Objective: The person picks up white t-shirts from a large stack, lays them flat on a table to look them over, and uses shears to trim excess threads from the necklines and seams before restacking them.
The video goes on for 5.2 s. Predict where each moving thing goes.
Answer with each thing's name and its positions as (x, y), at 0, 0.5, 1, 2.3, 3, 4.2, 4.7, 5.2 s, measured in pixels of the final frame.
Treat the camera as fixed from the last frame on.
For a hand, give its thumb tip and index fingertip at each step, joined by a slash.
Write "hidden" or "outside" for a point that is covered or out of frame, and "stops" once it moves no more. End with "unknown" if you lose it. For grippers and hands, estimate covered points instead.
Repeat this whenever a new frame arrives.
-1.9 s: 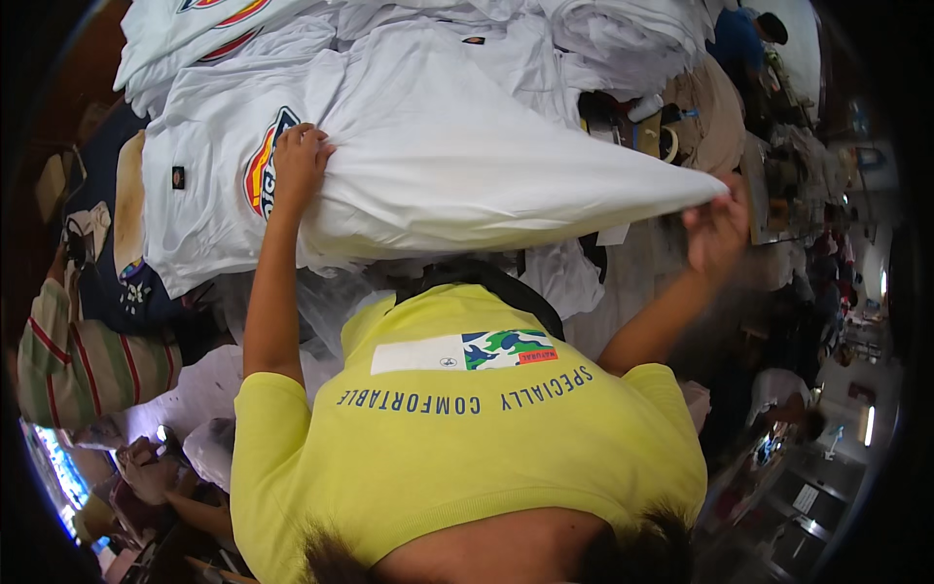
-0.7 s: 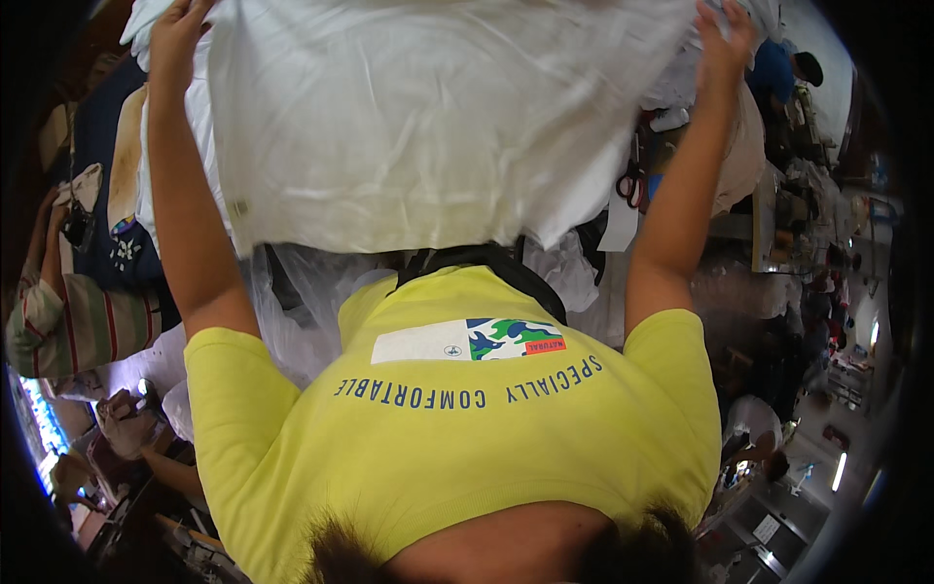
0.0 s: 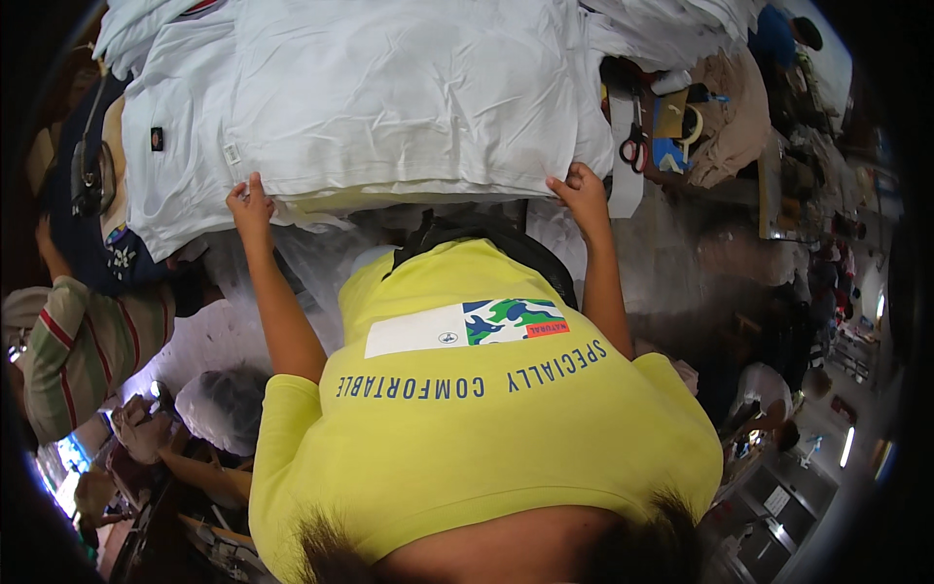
white Dickies t-shirt: (409, 95) (412, 92) (403, 55) (405, 59) (414, 45) (478, 22) (367, 67) (380, 77)
left hand: (256, 175)/(246, 184) (244, 180)/(233, 183) (213, 144)/(216, 138) outside (250, 81)/(268, 29) (495, 182)/(475, 169) (436, 174)/(438, 177) (440, 158)/(437, 147)
right hand: (550, 176)/(556, 173) (586, 175)/(587, 168) (598, 109)/(592, 95) unknown

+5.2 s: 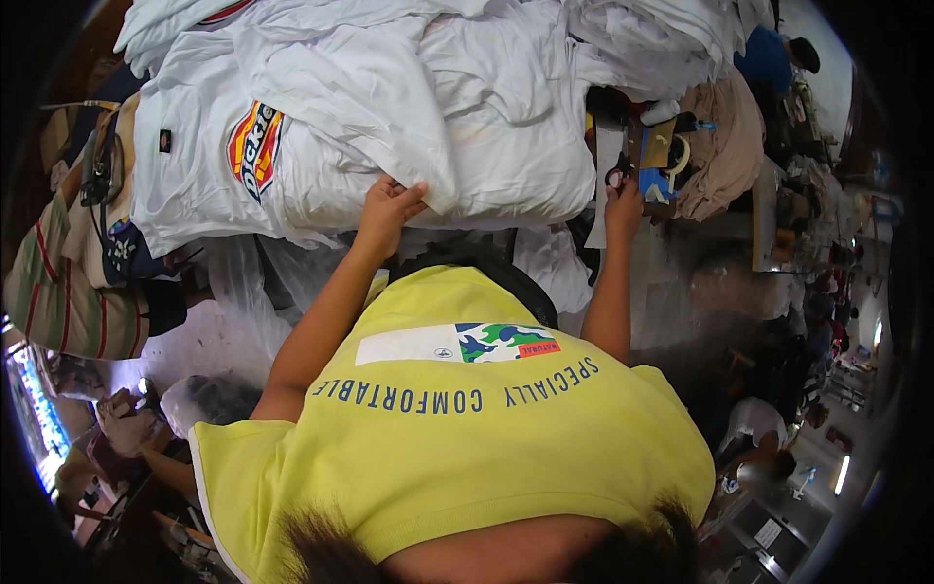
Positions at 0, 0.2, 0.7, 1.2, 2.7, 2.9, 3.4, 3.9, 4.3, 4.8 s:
white Dickies t-shirt: (365, 102) (364, 98) (355, 81) (370, 76) (357, 86) (356, 84) (357, 80) stops
black-handled shears: (623, 164) (622, 160) (617, 190) (540, 200) (491, 200) (485, 190) stops
left hand: (422, 182)/(421, 172) (442, 203)/(440, 202) (417, 154)/(429, 146) (457, 176)/(440, 139) (446, 176)/(440, 155) (447, 179)/(441, 152) (450, 176)/(441, 147) (442, 170)/(424, 138) (435, 162)/(426, 140) (432, 158)/(422, 137)
right hand: (610, 187)/(628, 178) (608, 172)/(631, 167) (613, 188)/(612, 184) (521, 225)/(534, 195) (489, 241)/(509, 197) (478, 237)/(500, 186) (476, 233)/(500, 186) stops

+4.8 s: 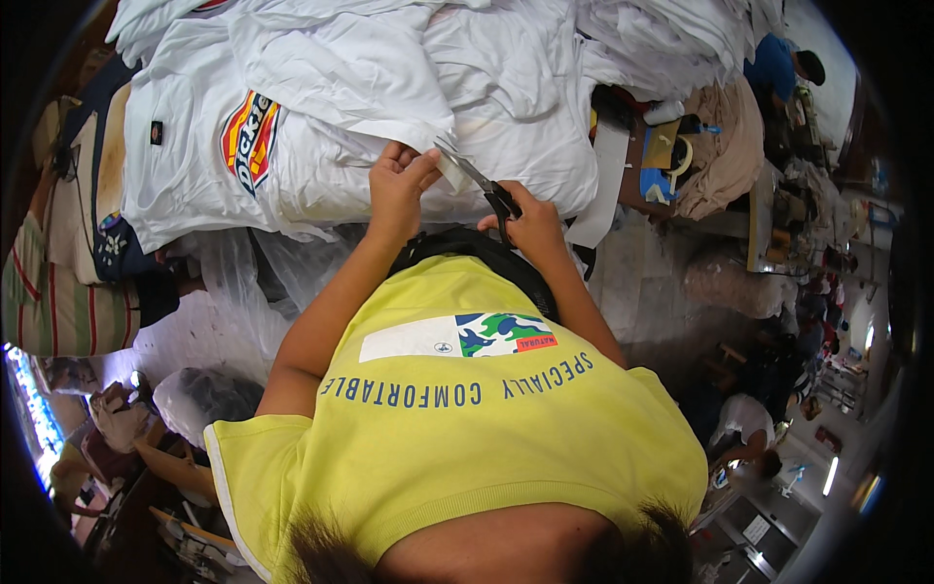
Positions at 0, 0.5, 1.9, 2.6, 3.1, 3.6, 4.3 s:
white Dickies t-shirt: (356, 67) (354, 68) (348, 54) (342, 49) (340, 47) stops
black-handled shears: (486, 185) (473, 171) (469, 160) (463, 157) (450, 145) (440, 135) (430, 128)
left hand: (435, 154)/(425, 131) (431, 155)/(421, 129) (416, 139)/(399, 108) (406, 130)/(372, 90) (404, 127)/(369, 90) (392, 123)/(369, 84) (376, 116)/(356, 79)
right hand: (476, 225)/(500, 188) (469, 220)/(493, 173) (461, 204)/(487, 164) (452, 200)/(478, 160) (444, 190)/(470, 148) (433, 184)/(460, 129) (428, 172)/(451, 128)

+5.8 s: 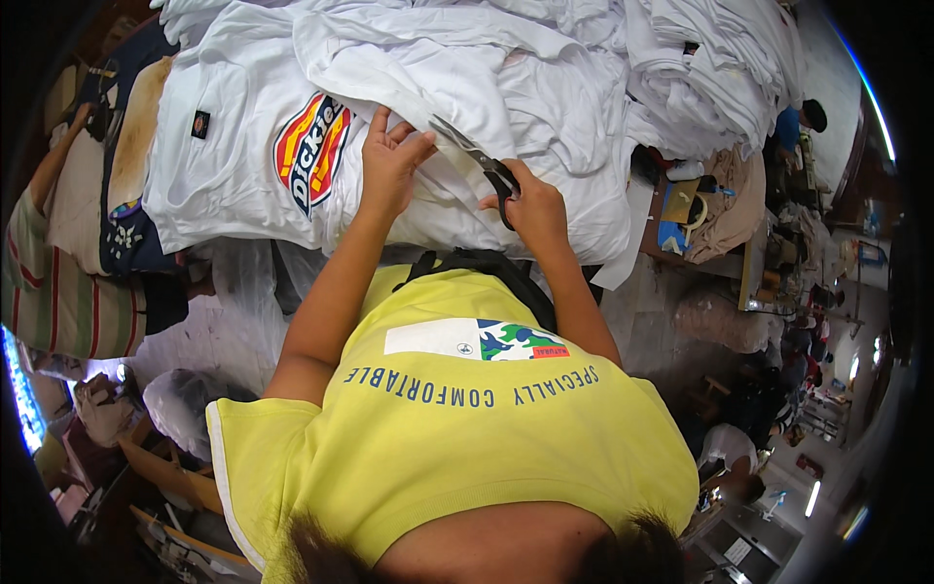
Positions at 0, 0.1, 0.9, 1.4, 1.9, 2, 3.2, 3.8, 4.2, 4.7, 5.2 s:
white Dickies t-shirt: (412, 70) (409, 70) (407, 68) (407, 67) (405, 76) (407, 74) (460, 117) (457, 113) (455, 108) stops
black-handled shears: (485, 162) (476, 154) (469, 152) (488, 154) (499, 173) (511, 175) (525, 200) (479, 188) (478, 180) (476, 179) (471, 172)
left hand: (431, 136)/(402, 98) (430, 137)/(402, 98) (432, 141)/(407, 103) (408, 119)/(391, 97) (409, 123)/(393, 100) (406, 118)/(395, 103) (431, 172)/(427, 158) (434, 178)/(431, 160) (428, 168)/(416, 139) (422, 158)/(405, 126) (419, 155)/(399, 121)
right hand: (481, 202)/(502, 166) (469, 196)/(496, 154) (466, 190)/(490, 162) (469, 187)/(501, 162) (498, 195)/(516, 176) (503, 196)/(521, 178) (524, 229)/(538, 197) (482, 223)/(496, 187) (475, 222)/(498, 178) (476, 213)/(494, 181) (475, 204)/(485, 173)

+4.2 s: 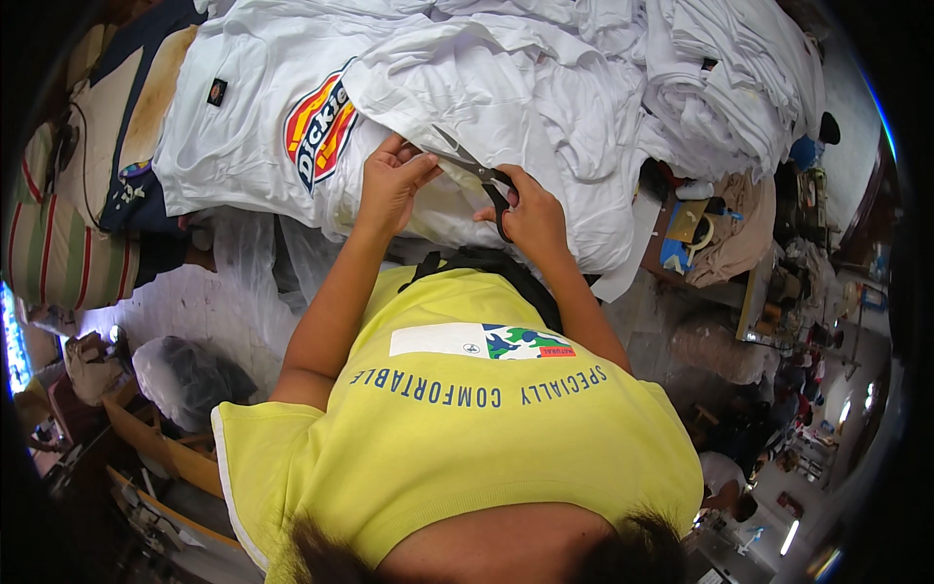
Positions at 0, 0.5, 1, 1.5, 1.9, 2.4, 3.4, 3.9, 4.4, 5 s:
white Dickies t-shirt: (467, 99) (464, 95) (464, 92) (463, 89) (464, 87) (466, 87) (467, 87) (470, 87) (483, 103) (517, 126)
black-handled shears: (483, 174) (479, 171) (473, 163) (459, 148) (455, 138) (462, 142) (456, 130) (441, 118) (611, 177) (643, 247)
left hand: (434, 156)/(426, 126) (428, 145)/(416, 112) (425, 142)/(411, 107) (420, 135)/(402, 95) (420, 131)/(397, 87) (410, 117)/(387, 77) (406, 109)/(382, 69) (408, 111)/(382, 69) (421, 114)/(398, 76) (490, 171)/(510, 136)
right hand: (476, 216)/(503, 174) (478, 207)/(499, 177) (478, 198)/(491, 167) (456, 192)/(483, 153) (454, 185)/(482, 145) (461, 185)/(486, 149) (453, 172)/(475, 138) (442, 165)/(468, 130) (604, 198)/(613, 168) (640, 250)/(648, 244)

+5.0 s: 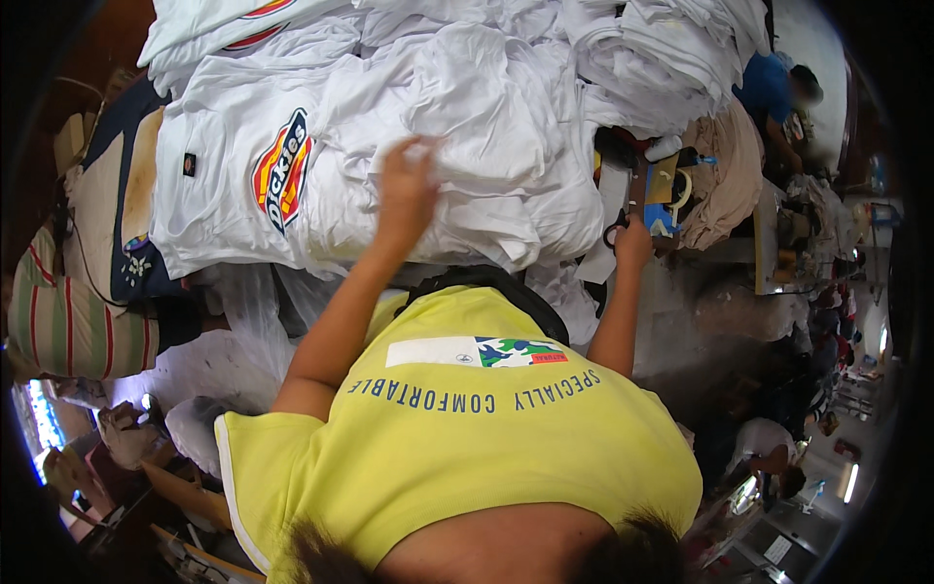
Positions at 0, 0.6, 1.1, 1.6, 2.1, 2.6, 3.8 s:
white Dickies t-shirt: (445, 131) (480, 156) (477, 96) (446, 146) (457, 185) (433, 228) (427, 94)
left hand: (434, 180)/(439, 143) (517, 283)/(539, 257) (483, 138)/(482, 110) (385, 135)/(369, 90) (255, 68)/(207, 78) (361, 202)/(382, 171) outside
right hand: (622, 224)/(629, 216) (485, 123)/(480, 103) (523, 33)/(515, 11) (528, 143)/(515, 117) (526, 142)/(510, 116) (528, 170)/(502, 146) outside

